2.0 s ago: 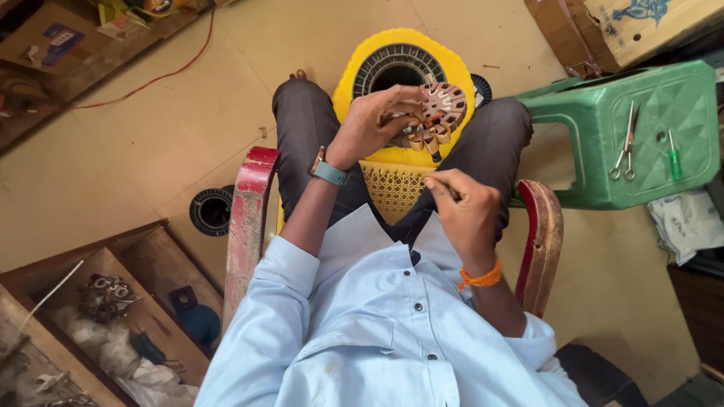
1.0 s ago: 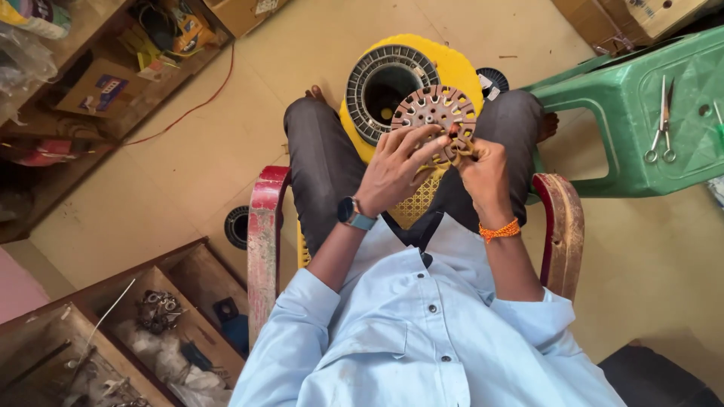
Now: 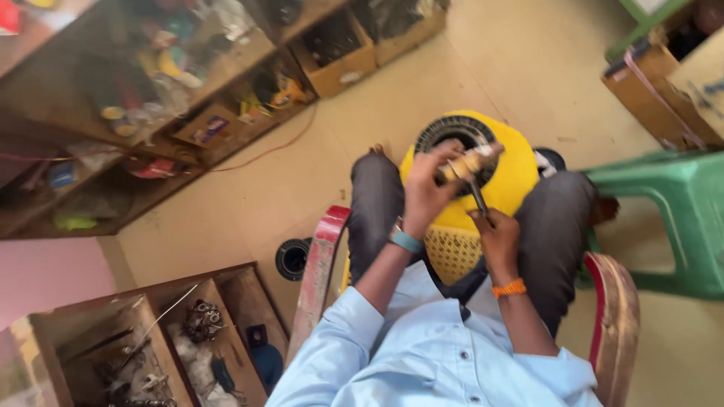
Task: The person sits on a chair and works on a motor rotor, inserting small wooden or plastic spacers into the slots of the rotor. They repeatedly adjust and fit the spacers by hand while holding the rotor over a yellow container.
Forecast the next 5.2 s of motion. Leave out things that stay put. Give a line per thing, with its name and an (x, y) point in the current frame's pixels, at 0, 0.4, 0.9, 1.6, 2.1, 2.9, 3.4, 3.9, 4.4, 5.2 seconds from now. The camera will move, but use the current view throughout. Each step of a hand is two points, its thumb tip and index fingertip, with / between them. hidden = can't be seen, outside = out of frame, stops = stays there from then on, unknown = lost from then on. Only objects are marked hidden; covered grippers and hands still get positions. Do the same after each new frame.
round slotted motor rotor with shaft: (467, 164) (471, 170) (473, 156) (458, 165) (474, 159) (477, 157) (472, 167) (462, 178) (450, 190) (478, 166)
left hand: (474, 171)/(462, 142) (459, 179)/(472, 158) (465, 175)/(478, 148) (456, 165)/(465, 142) (464, 169)/(479, 147) (463, 171)/(477, 149) (467, 166)/(481, 143) (470, 167)/(462, 133) (465, 179)/(475, 162) (467, 166)/(480, 147)
right hand: (466, 201)/(467, 203) (514, 214)/(523, 204) (398, 222)/(374, 181) (443, 161)/(418, 118) (600, 216)/(573, 182) (641, 190)/(592, 158) (282, 26)/(230, 27) outside outside (505, 128)/(479, 129)

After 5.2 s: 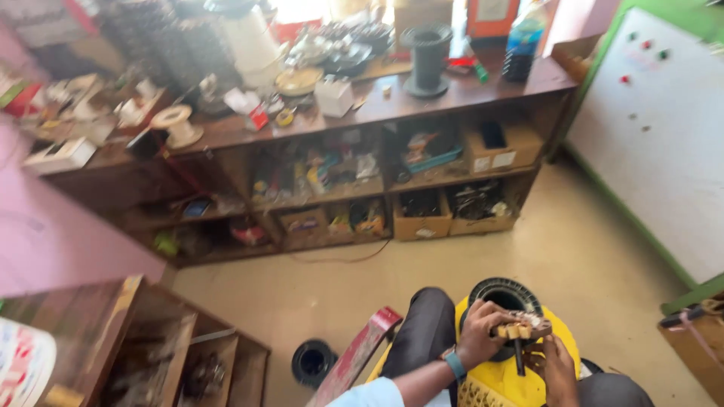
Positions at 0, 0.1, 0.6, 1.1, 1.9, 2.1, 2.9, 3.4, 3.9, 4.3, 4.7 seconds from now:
right hand: (547, 307)/(525, 304) (538, 311)/(522, 312) (547, 303)/(528, 311) (555, 314)/(540, 316) (582, 339)/(573, 333) (564, 339)/(560, 332) (513, 345)/(517, 338) (559, 353)/(558, 349) (524, 358)/(531, 351) (556, 374)/(552, 379) (541, 326)/(538, 322)

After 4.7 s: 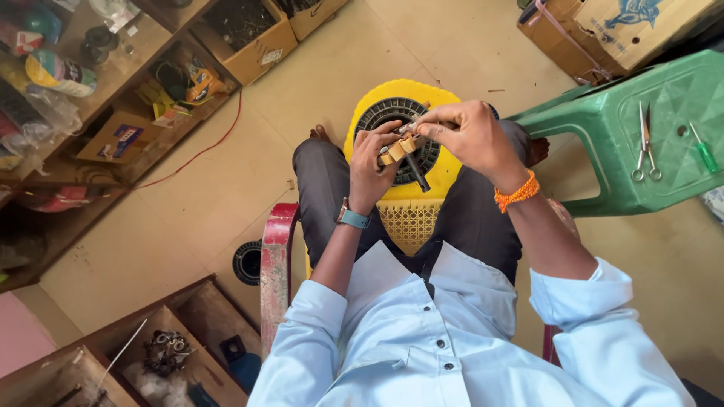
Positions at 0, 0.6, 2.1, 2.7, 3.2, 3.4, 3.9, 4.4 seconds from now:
left hand: (404, 149)/(399, 134) (402, 154)/(400, 137) (411, 171)/(408, 147) (406, 168)/(407, 147) (400, 165)/(387, 138) (402, 161)/(396, 142) (406, 156)/(390, 131) (399, 111)/(364, 70)
right hand: (423, 129)/(419, 125) (436, 136)/(424, 136) (373, 91)/(376, 90) (372, 92)/(377, 88) (373, 93)/(377, 90) (373, 94)/(377, 89) (373, 93)/(376, 88) (370, 86)/(378, 78)

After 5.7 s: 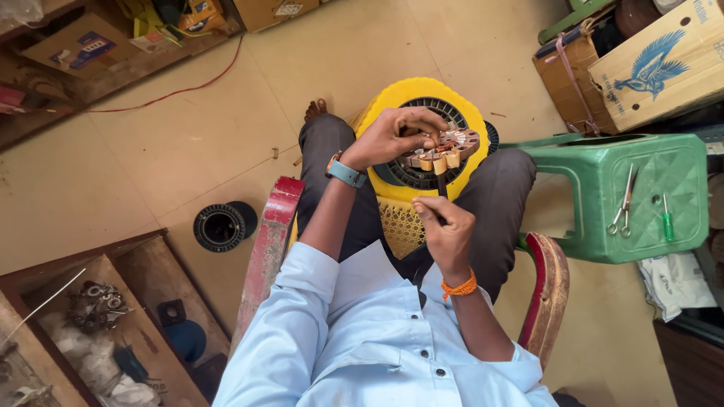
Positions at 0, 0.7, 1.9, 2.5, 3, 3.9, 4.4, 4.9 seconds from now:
left hand: (437, 145)/(447, 127) (426, 160)/(435, 131) (420, 181)/(421, 151) (433, 173)/(402, 119) (436, 183)/(428, 140) (423, 177)/(418, 136) (423, 170)/(407, 106) (424, 167)/(397, 97)
right hand: (417, 203)/(417, 199) (434, 192)/(429, 190) (437, 195)/(431, 195) (444, 195)/(438, 196) (447, 193)/(442, 194) (444, 195)/(439, 195) (495, 207)/(490, 201) (467, 113)/(467, 111)

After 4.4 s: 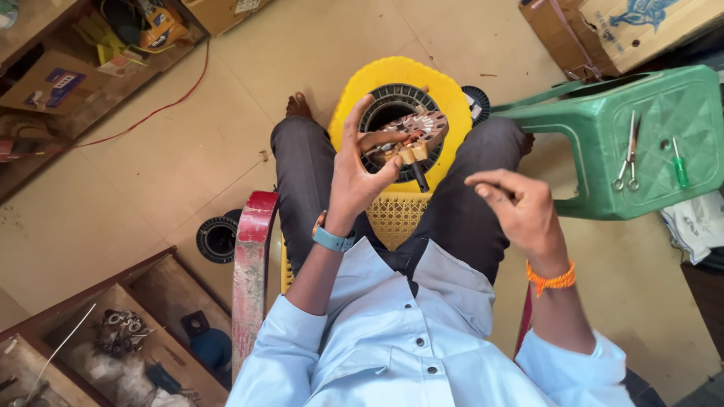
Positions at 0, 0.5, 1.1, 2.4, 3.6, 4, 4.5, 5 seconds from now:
round slotted motor rotor with shaft: (409, 137) (409, 136) (409, 140) (413, 140) (429, 153) (420, 145) (430, 155) (451, 165)
left hand: (395, 162)/(367, 97) (396, 158)/(355, 89) (401, 157)/(360, 80) (409, 163)/(370, 85) (418, 158)/(424, 116) (419, 154)/(426, 116) (367, 183)/(358, 153) (414, 204)/(393, 155)
right hand: (480, 188)/(474, 182) (430, 95)/(430, 92) (387, 93)/(390, 89) (446, 174)/(444, 177) (441, 195)/(441, 193) (456, 197)/(454, 198) (452, 193)/(450, 199) (466, 197)/(464, 197)

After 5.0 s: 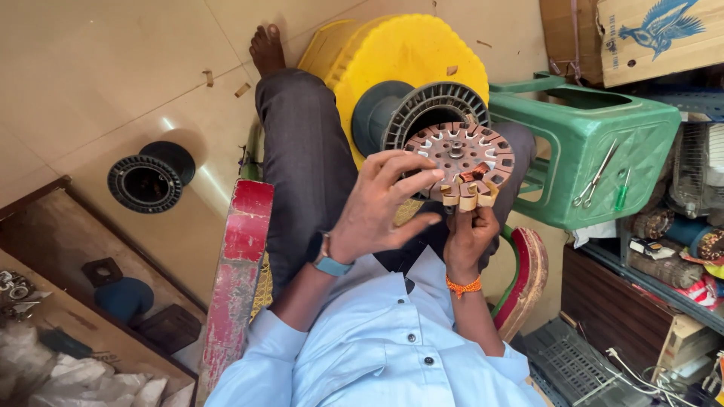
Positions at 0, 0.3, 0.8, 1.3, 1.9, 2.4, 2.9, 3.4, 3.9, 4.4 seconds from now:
left hand: (437, 220)/(438, 170) (464, 199)/(456, 159) (452, 187)/(442, 165) (450, 178)/(437, 155) (429, 165)/(437, 146) (413, 142)/(373, 65) (450, 159)/(471, 77) (445, 152)/(468, 122) (466, 158)/(485, 118) (451, 190)/(465, 130)
right hand: (466, 200)/(461, 197) (469, 201)/(464, 194) (487, 213)/(482, 215) (517, 209)/(516, 202) (492, 111)/(497, 107) (456, 94)/(477, 88) (477, 195)/(491, 192) (446, 192)/(442, 194) (427, 198)/(423, 201) (444, 193)/(439, 191)

